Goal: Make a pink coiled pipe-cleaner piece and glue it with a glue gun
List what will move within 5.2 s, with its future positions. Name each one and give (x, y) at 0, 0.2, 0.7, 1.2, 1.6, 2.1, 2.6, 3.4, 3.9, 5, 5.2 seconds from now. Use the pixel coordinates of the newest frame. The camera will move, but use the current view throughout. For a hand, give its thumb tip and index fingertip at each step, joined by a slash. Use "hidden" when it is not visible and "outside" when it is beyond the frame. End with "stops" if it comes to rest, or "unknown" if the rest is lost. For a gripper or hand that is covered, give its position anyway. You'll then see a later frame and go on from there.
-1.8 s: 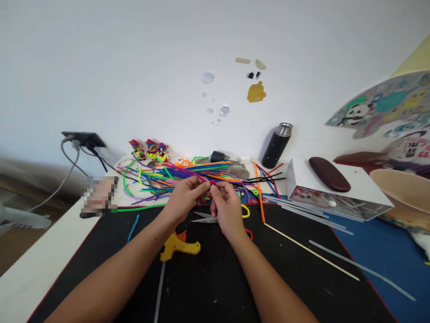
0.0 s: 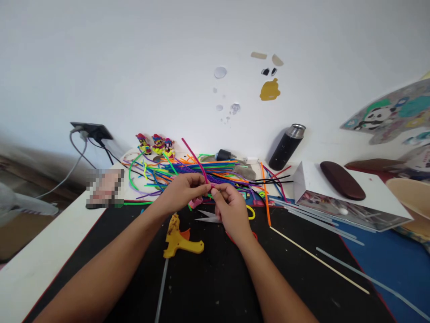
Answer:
magenta pipe cleaner: (199, 164) (195, 165) (198, 172) (197, 171) (195, 171) (194, 171) (196, 173) (195, 175) (188, 176) (192, 181) (193, 182)
left hand: (213, 188)/(205, 194) (215, 182)/(207, 190) (216, 188)/(209, 194) (203, 194)/(201, 200) (221, 187)/(211, 192) (212, 189)/(205, 195) (202, 195)/(199, 202) (214, 190)/(207, 198) (205, 193)/(200, 199) (211, 191)/(208, 194) (214, 192)/(208, 194)
right hand: (212, 188)/(212, 192) (215, 186)/(214, 189) (215, 187)/(216, 190) (208, 197)/(206, 200) (216, 186)/(219, 190) (211, 190)/(214, 194) (203, 198)/(205, 202) (211, 189)/(215, 194) (206, 195)/(208, 200) (213, 189)/(216, 193) (213, 188)/(216, 192)

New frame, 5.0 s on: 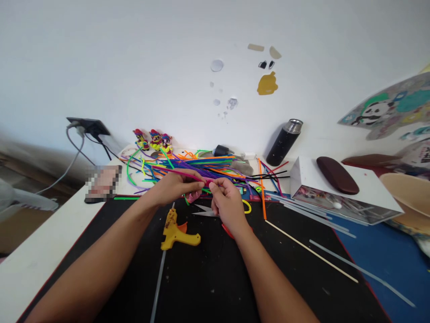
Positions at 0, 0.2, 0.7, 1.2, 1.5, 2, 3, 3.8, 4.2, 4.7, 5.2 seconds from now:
magenta pipe cleaner: (188, 175) (190, 176) (190, 174) (191, 166) (189, 164) (195, 163) (205, 166) (202, 164) (210, 165) (217, 173) (217, 175)
left hand: (208, 185)/(204, 188) (210, 186)/(205, 188) (209, 188)/(204, 189) (207, 183)/(198, 190) (205, 184)/(198, 190) (205, 184)/(199, 190) (205, 187)/(200, 196) (204, 185)/(202, 195) (203, 187)/(202, 195) (198, 189)/(199, 195) (200, 190)/(198, 198)
right hand: (210, 183)/(212, 187) (210, 182)/(212, 186) (209, 182)/(212, 186) (207, 184)/(210, 188) (205, 185)/(209, 189) (205, 186)/(208, 190) (202, 188)/(206, 193) (207, 185)/(210, 188) (206, 186)/(209, 190) (205, 190)/(206, 195) (203, 190)/(206, 196)

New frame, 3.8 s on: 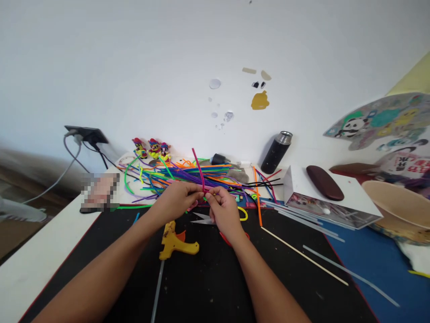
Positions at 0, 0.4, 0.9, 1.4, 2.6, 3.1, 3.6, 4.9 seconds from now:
magenta pipe cleaner: (201, 173) (208, 174) (214, 182) (215, 183) (201, 193) (202, 192) stops
left hand: (202, 193)/(201, 203) (201, 195)/(200, 203) (196, 197)/(197, 203) (198, 198)/(196, 206) (194, 197)/(189, 203) (197, 191)/(196, 200) (201, 194)/(198, 200) (211, 194)/(205, 194)
right hand: (205, 193)/(208, 196) (204, 194)/(207, 198) (203, 198)/(204, 203) (202, 198)/(204, 204) (204, 200)/(199, 196) (204, 197)/(199, 195) (206, 196)/(202, 196) (206, 193)/(206, 199)

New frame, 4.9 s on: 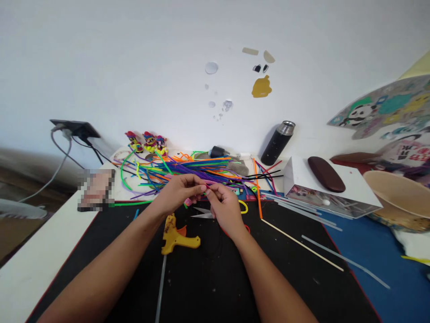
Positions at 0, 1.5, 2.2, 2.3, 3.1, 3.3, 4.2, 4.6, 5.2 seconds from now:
magenta pipe cleaner: (204, 185) (190, 174) (188, 172) (191, 174) (202, 188) (203, 188) (203, 187) (204, 188) (180, 186)
left hand: (211, 190)/(205, 190) (183, 164)/(180, 170) (180, 166)/(174, 171) (187, 173)/(181, 177) (203, 188)/(197, 193) (208, 188)/(202, 192) (205, 191)/(203, 194) (206, 190)/(204, 194) (173, 172)/(166, 177)

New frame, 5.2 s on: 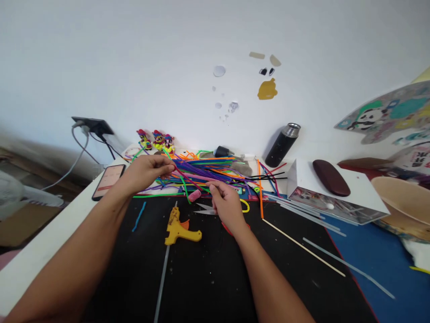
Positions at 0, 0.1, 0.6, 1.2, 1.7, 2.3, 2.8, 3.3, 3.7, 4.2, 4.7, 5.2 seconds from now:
magenta pipe cleaner: (184, 177) (165, 182) (151, 231) (160, 227) stops
yellow glue gun: (177, 230) (177, 230) (177, 230) (177, 230) (176, 229) (176, 228) (204, 186) (224, 177) (225, 177) (230, 175) (227, 178) (222, 179)
light pink pipe-cleaner coil: (194, 196) (194, 196) (194, 196) (194, 196) (194, 196) (194, 196) (194, 196) (195, 195) (195, 191) (202, 171) (195, 166) (196, 166)
left hand: (178, 168)/(171, 173) (169, 173)/(165, 178) (147, 217)/(145, 218) (163, 207)/(163, 203) (159, 205)/(158, 203) (151, 198)/(152, 197) (165, 191)/(165, 190) (199, 196)/(193, 197) (199, 190)/(195, 193) (207, 173)/(205, 171) (197, 169)/(195, 163) (196, 169)/(196, 164)
right hand: (209, 185)/(204, 185) (208, 185)/(203, 185) (207, 186)/(202, 187) (201, 193)/(195, 194) (172, 242)/(181, 222) (178, 238)/(183, 227) (201, 190)/(200, 188) (222, 176)/(216, 181) (224, 176)/(214, 181) (230, 174)/(218, 182) (224, 176)/(216, 188) (217, 180)/(210, 197)

